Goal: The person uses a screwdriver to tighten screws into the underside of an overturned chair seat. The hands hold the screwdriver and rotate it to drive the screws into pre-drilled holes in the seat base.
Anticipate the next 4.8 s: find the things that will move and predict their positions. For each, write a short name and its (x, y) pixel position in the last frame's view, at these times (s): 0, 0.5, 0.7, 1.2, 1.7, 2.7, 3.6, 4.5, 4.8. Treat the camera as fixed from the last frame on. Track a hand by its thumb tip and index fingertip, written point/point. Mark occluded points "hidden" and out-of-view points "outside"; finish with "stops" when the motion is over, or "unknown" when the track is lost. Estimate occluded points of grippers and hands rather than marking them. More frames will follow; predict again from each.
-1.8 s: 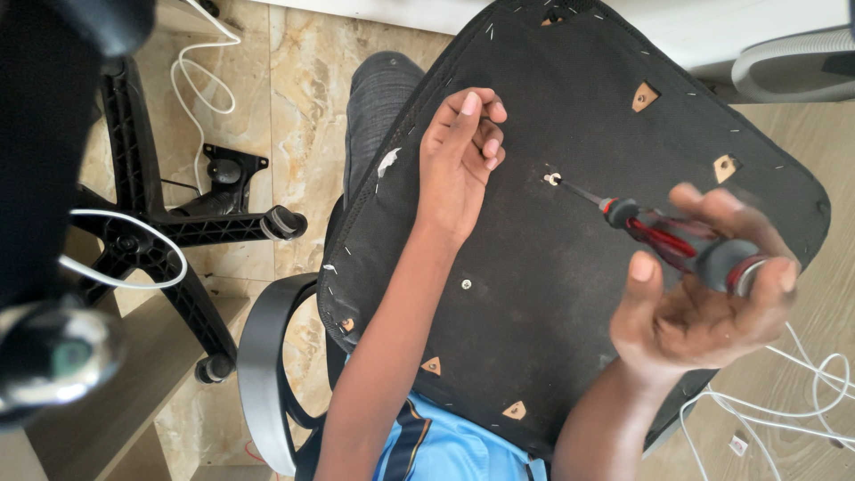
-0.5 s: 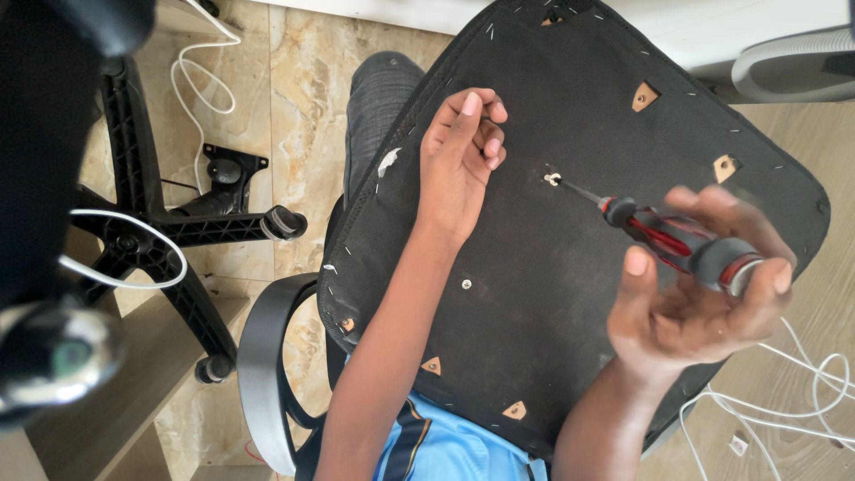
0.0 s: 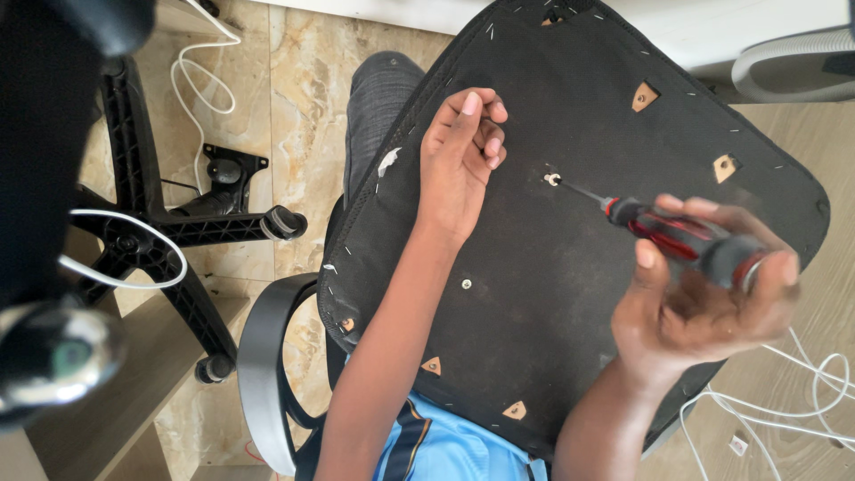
right hand: (647, 247)/(797, 270) (649, 245)/(803, 273) (647, 243)/(801, 274) (641, 242)/(784, 268) (638, 238)/(780, 271) (651, 238)/(788, 265) (644, 246)/(759, 270) (646, 248)/(771, 275) (644, 243)/(772, 273)

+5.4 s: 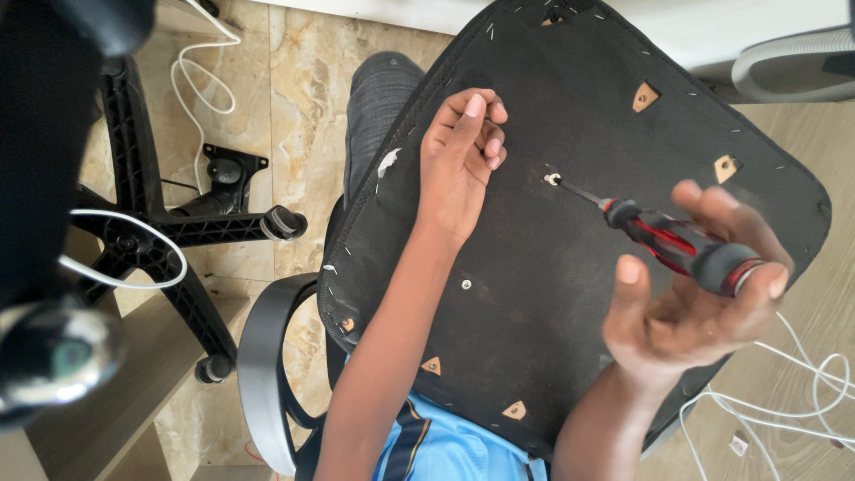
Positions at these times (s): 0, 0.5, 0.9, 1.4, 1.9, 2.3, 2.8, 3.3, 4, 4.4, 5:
left hand: (475, 101)/(492, 102) (475, 100)/(492, 101) (474, 100)/(491, 101) (474, 100)/(491, 101) (473, 100)/(491, 101) (469, 100)/(486, 99) (540, 190)/(567, 162) (563, 191)/(563, 180) (552, 185)/(573, 170) (563, 188)/(569, 167) (555, 201)/(571, 178)
right hand: (641, 243)/(770, 273) (645, 235)/(760, 277) (645, 242)/(766, 269) (637, 245)/(772, 273) (637, 247)/(764, 271) (639, 247)/(767, 270) (657, 248)/(797, 269) (665, 238)/(804, 270) (662, 242)/(778, 274) (667, 243)/(790, 268) (676, 243)/(798, 264)

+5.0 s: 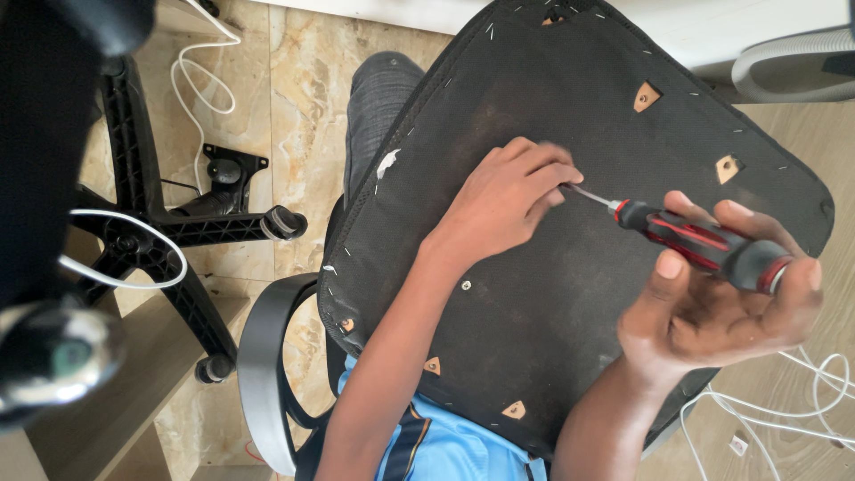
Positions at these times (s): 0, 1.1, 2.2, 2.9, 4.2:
red and black screwdriver: (679, 237) (675, 236) (673, 235) (672, 234) (661, 237)
left hand: (557, 202)/(573, 179) (553, 188)/(579, 168) (546, 186)/(576, 164) (541, 191)/(575, 174) (510, 144)/(538, 128)
right hand: (679, 244)/(801, 265) (668, 245)/(792, 264) (665, 244)/(789, 263) (660, 247)/(784, 262) (646, 243)/(768, 271)

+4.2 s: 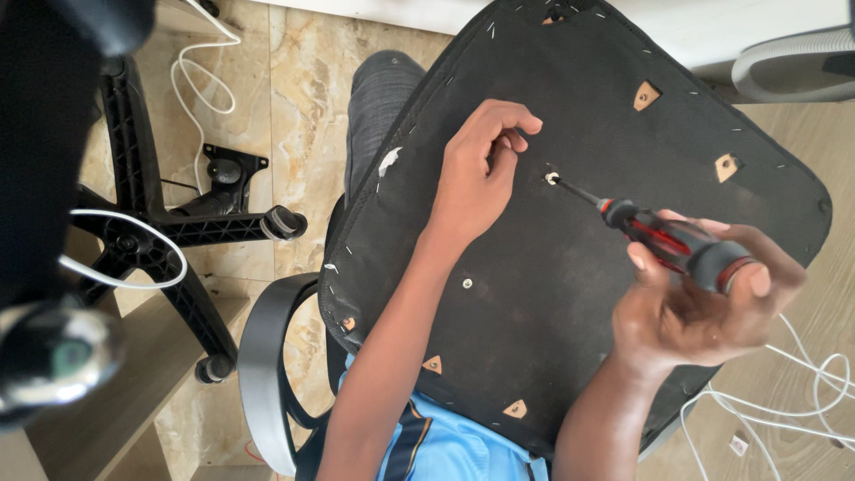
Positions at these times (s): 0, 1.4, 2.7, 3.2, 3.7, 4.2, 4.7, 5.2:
right hand: (644, 242)/(767, 270) (642, 243)/(760, 270) (646, 248)/(773, 266) (650, 246)/(787, 266) (645, 240)/(761, 268) (648, 245)/(781, 265) (648, 247)/(784, 268) (643, 247)/(758, 272)

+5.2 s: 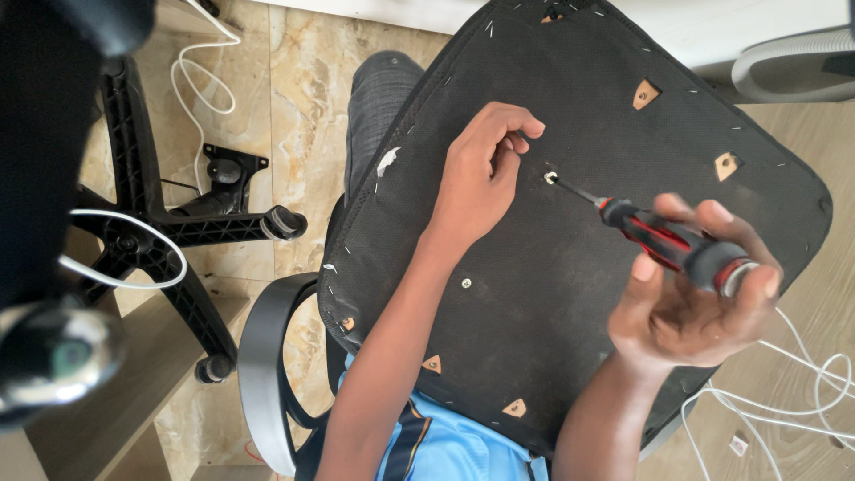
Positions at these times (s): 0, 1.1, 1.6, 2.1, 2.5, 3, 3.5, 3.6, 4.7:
red and black screwdriver: (655, 234) (656, 236) (656, 237) (669, 230) (663, 231) (660, 233) (674, 227) stops
left hand: (510, 146)/(538, 130) (512, 145)/(538, 130) (510, 146)/(539, 130) (510, 147)/(539, 130) (510, 147)/(537, 130) (510, 146)/(538, 129) (515, 149)/(540, 132) (515, 150)/(540, 132) (562, 202)/(576, 170)
right hand: (643, 247)/(759, 273) (646, 255)/(753, 270) (637, 252)/(764, 274) (648, 244)/(778, 269) (642, 247)/(764, 273) (648, 239)/(778, 266) (657, 241)/(793, 264) (661, 240)/(789, 261) (681, 243)/(796, 265)

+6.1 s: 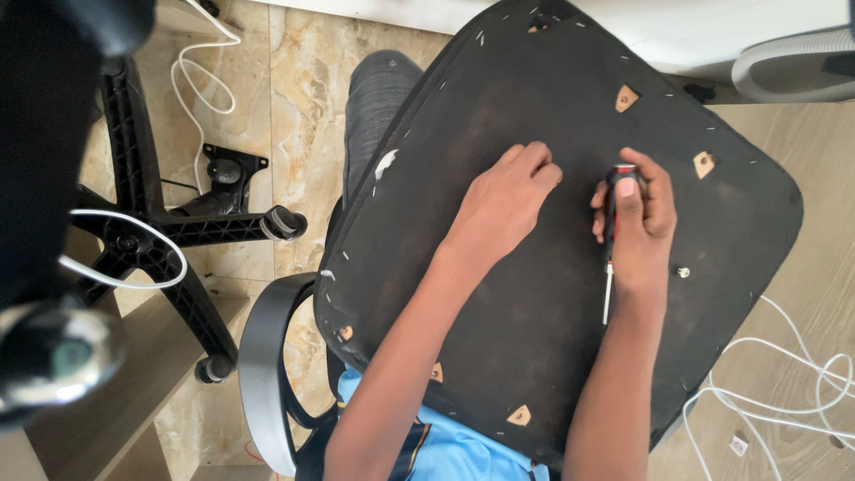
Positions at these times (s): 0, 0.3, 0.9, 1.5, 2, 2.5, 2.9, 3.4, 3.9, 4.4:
red and black screwdriver: (612, 238) (588, 250) (602, 250) (614, 253) (615, 248) (607, 239) (630, 236) (622, 229) (684, 241) (633, 253)
black chair seat: (550, 238) (539, 253) (545, 249) (551, 252) (552, 248) (550, 241) (549, 245) (542, 241) stops
left hand: (540, 186)/(551, 179) (522, 207)/(530, 201) (534, 214)/(551, 188) (541, 201)/(564, 179) (550, 195)/(565, 175) (547, 186)/(555, 165) (546, 201)/(553, 176) (541, 187)/(546, 166) (535, 191)/(545, 175) (532, 195)/(540, 177)
right hand: (624, 178)/(620, 155) (595, 194)/(591, 171) (623, 202)/(622, 177) (643, 204)/(639, 181) (642, 197)/(640, 174) (631, 183)/(631, 161) (673, 189)/(683, 158) (659, 186)/(674, 152) (725, 252)/(828, 251) (643, 275)/(749, 284)

